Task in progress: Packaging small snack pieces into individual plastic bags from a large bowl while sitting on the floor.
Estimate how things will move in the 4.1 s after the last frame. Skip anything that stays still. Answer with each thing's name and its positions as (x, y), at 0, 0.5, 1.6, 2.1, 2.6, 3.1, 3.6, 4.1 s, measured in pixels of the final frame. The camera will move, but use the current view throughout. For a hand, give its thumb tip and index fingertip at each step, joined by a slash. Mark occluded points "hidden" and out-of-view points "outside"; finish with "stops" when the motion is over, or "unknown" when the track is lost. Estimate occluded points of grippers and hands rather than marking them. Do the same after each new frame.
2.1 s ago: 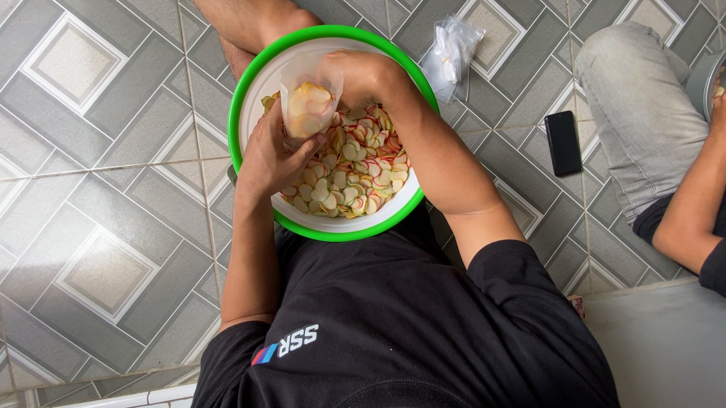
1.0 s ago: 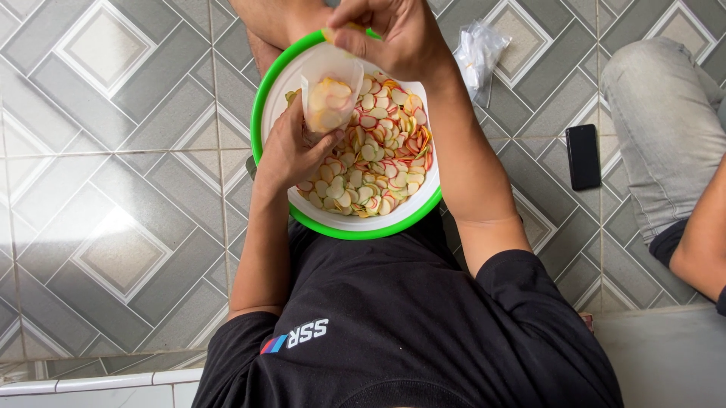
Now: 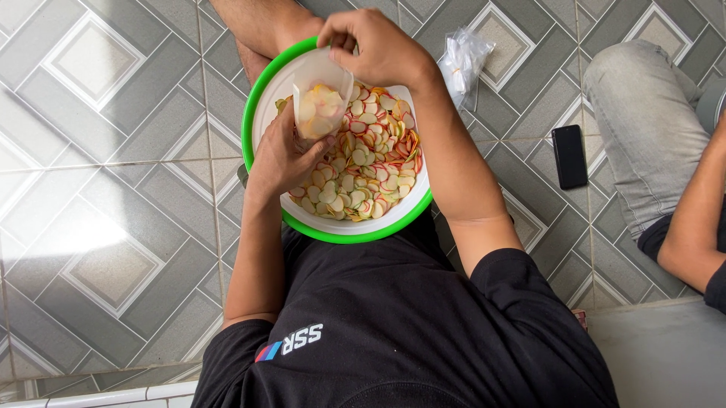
right hand: (335, 55)/(323, 47) (346, 97)/(342, 86) (365, 125)/(351, 110) (364, 114)/(361, 105) (358, 105)/(359, 101) (355, 103)/(358, 101) (345, 101)/(349, 97) (345, 103)/(347, 101)

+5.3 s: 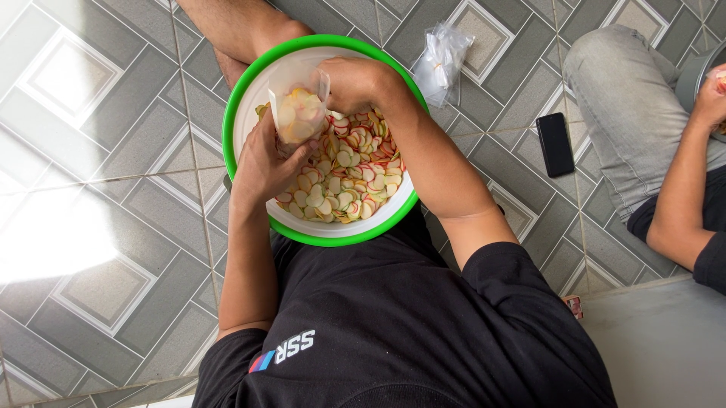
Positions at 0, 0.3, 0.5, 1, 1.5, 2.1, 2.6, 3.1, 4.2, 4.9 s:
clear plastic bag of snack pieces: (298, 109) (298, 108) (299, 108) (297, 109) (290, 98) (286, 100) (287, 99) (287, 101) (288, 107) (300, 110)
right hand: (328, 106)/(328, 102) (330, 107)/(329, 104) (331, 106)/(331, 103) (325, 106)/(331, 106) (323, 99)/(320, 98) (314, 99)/(309, 97) (312, 89)/(311, 105) (317, 110)/(317, 108) (297, 61)/(290, 69) (302, 84)/(304, 104)

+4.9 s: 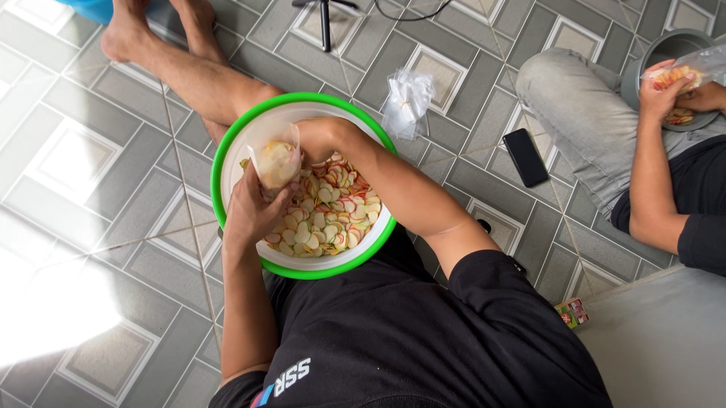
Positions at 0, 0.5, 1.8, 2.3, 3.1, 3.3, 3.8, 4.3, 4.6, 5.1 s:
pinch of round snack pieces: hidden hidden hidden (266, 128) (265, 145) (267, 143) hidden hidden hidden hidden
right hand: (280, 136)/(284, 153) (305, 161)/(297, 161) (272, 142)/(275, 134) (273, 126)/(272, 123) (271, 141)/(264, 141) (268, 141)/(262, 139) (265, 114)/(260, 118) (285, 141)/(271, 128) (284, 142)/(273, 128) (286, 146)/(278, 130)

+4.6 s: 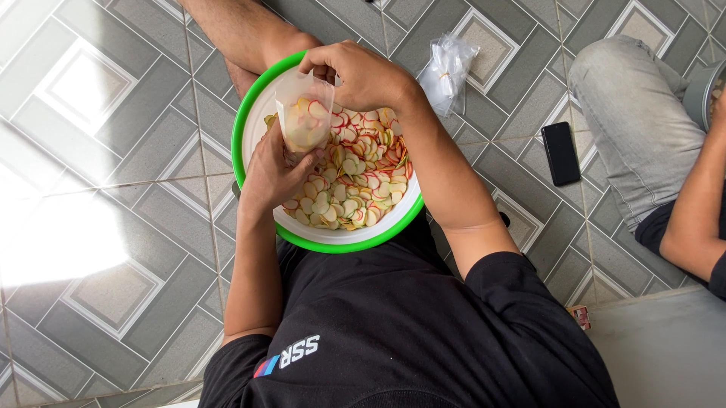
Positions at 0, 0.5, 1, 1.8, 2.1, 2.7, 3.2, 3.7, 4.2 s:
pinch of round snack pieces: hidden hidden hidden hidden hidden hidden (308, 61) (332, 66) (320, 87)
right hand: (316, 94)/(306, 76) (318, 98)/(310, 79) (334, 108)/(319, 94) (343, 135)/(332, 125) (340, 131)/(330, 124) (338, 119)/(341, 116) (313, 64)/(308, 72) (336, 78)/(297, 71) (328, 87)/(299, 72)

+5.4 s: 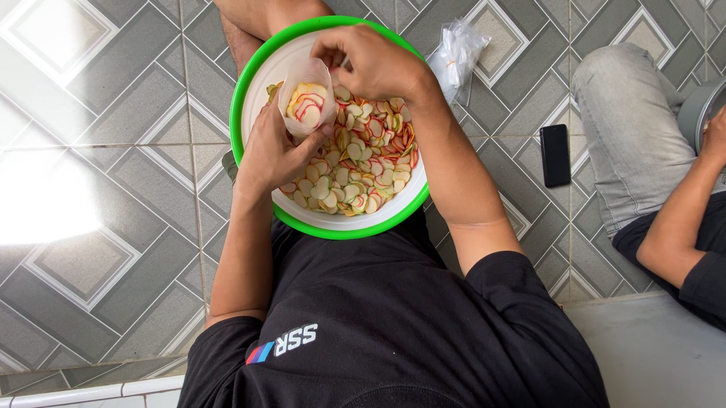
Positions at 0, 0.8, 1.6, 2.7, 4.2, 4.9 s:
left hand: (327, 131)/(308, 93) (328, 134)/(308, 96) (324, 123)/(291, 79) (325, 122)/(299, 95) stops
right hand: (342, 73)/(321, 64) (321, 68)/(322, 63) (339, 113)/(329, 106) (333, 75)/(337, 74) (307, 57)/(300, 54) (338, 52)/(301, 11)

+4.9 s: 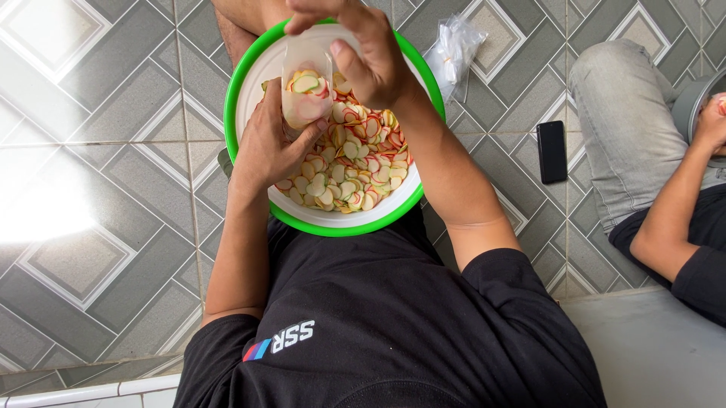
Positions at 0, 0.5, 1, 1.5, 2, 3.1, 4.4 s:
left hand: (321, 125)/(297, 92) (323, 123)/(292, 84) (320, 116)/(291, 82) (323, 114)/(294, 84) (325, 119)/(298, 85) (321, 121)/(294, 94) (321, 121)/(285, 107)
right hand: (332, 51)/(296, 10) (329, 94)/(320, 87) (331, 109)/(328, 102) (327, 87)/(334, 87) (323, 76)/(330, 82) (332, 35)/(316, 35) (309, 65)/(285, 67)

